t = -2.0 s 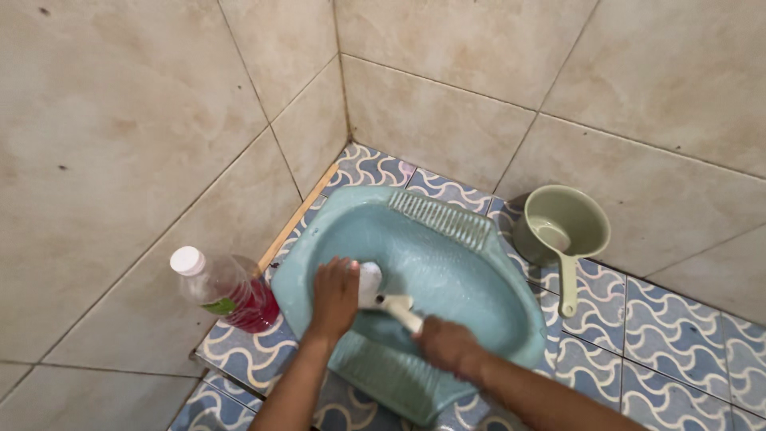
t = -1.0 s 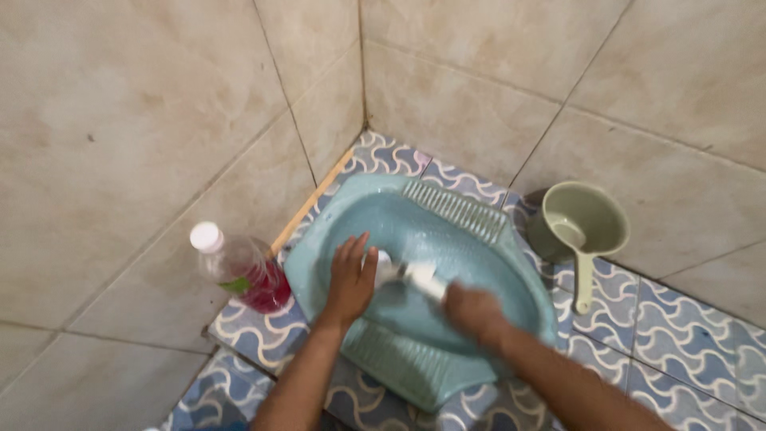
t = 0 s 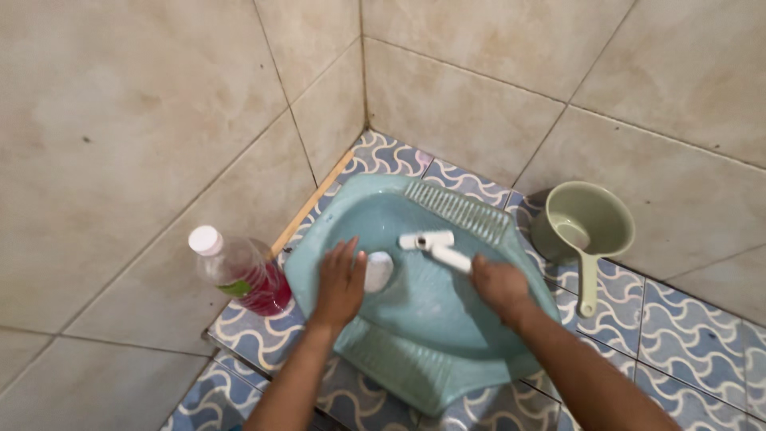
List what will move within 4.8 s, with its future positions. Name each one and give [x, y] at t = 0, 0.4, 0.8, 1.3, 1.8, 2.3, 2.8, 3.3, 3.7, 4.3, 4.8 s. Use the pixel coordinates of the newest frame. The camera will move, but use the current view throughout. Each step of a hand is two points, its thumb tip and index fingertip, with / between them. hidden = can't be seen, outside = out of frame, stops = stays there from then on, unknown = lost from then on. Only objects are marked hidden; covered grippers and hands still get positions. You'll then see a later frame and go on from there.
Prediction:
white scrub brush: [444, 253] [399, 219] [383, 234] [395, 235] [368, 245] [365, 245] [348, 258] [398, 204] [409, 201] [437, 191] [420, 227]
left hand: [362, 262]/[355, 239] [340, 255]/[336, 238] [329, 254]/[325, 239] [331, 255]/[327, 242] [333, 257]/[329, 246] [320, 247]/[323, 231] [320, 248]/[321, 234] [312, 254]/[315, 240] [323, 251]/[324, 236] [337, 247]/[341, 239] [348, 249]/[350, 237]
right hand: [470, 266]/[480, 262] [419, 230]/[419, 229] [396, 246]/[404, 255] [414, 223]/[415, 226] [378, 239]/[383, 239] [382, 221]/[384, 231] [359, 239]/[353, 262] [418, 179]/[410, 198] [435, 173]/[435, 179] [450, 187]/[452, 195] [433, 213]/[434, 216]

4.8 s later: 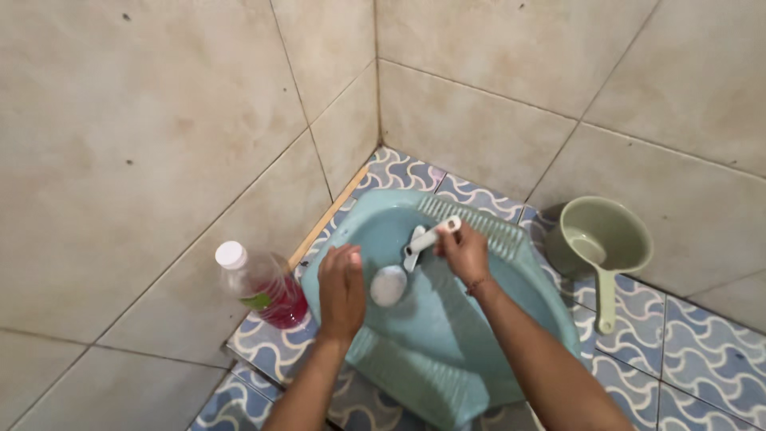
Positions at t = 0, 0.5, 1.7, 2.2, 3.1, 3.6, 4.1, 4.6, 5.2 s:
white scrub brush: [426, 239] [466, 240] [447, 280] [442, 269] [444, 270] [444, 287] [422, 332] [462, 290] [443, 243]
left hand: [355, 260]/[357, 248] [363, 259]/[365, 249] [457, 281]/[458, 273] [460, 286]/[460, 271] [404, 254]/[384, 229] [402, 259]/[385, 238] [394, 263]/[378, 244] [393, 266]/[377, 246] [396, 270]/[383, 250]
right hand: [439, 225]/[440, 229] [496, 217]/[491, 228] [479, 282]/[472, 295] [470, 309]/[481, 278] [462, 301]/[451, 276] [470, 320]/[449, 290] [456, 363]/[438, 324] [482, 323]/[462, 288] [473, 269]/[475, 259]

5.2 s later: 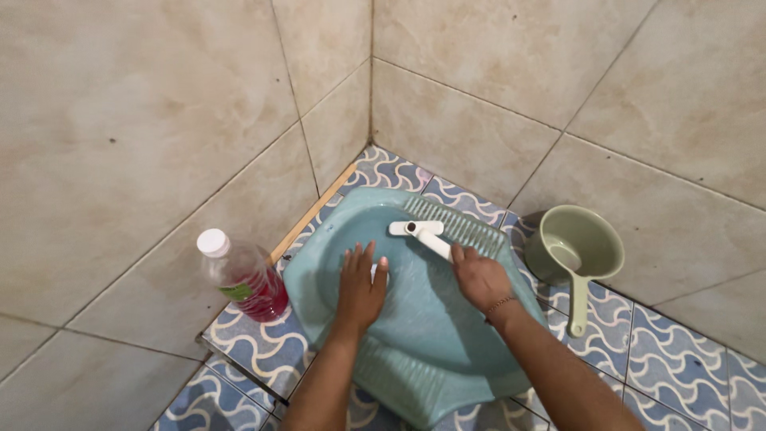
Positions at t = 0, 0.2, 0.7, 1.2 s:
white scrub brush: [430, 239] [447, 299] [414, 319] [463, 277]
right hand: [458, 266]/[460, 257] [462, 318]/[468, 323] [441, 340]/[445, 341] [480, 309]/[482, 311]

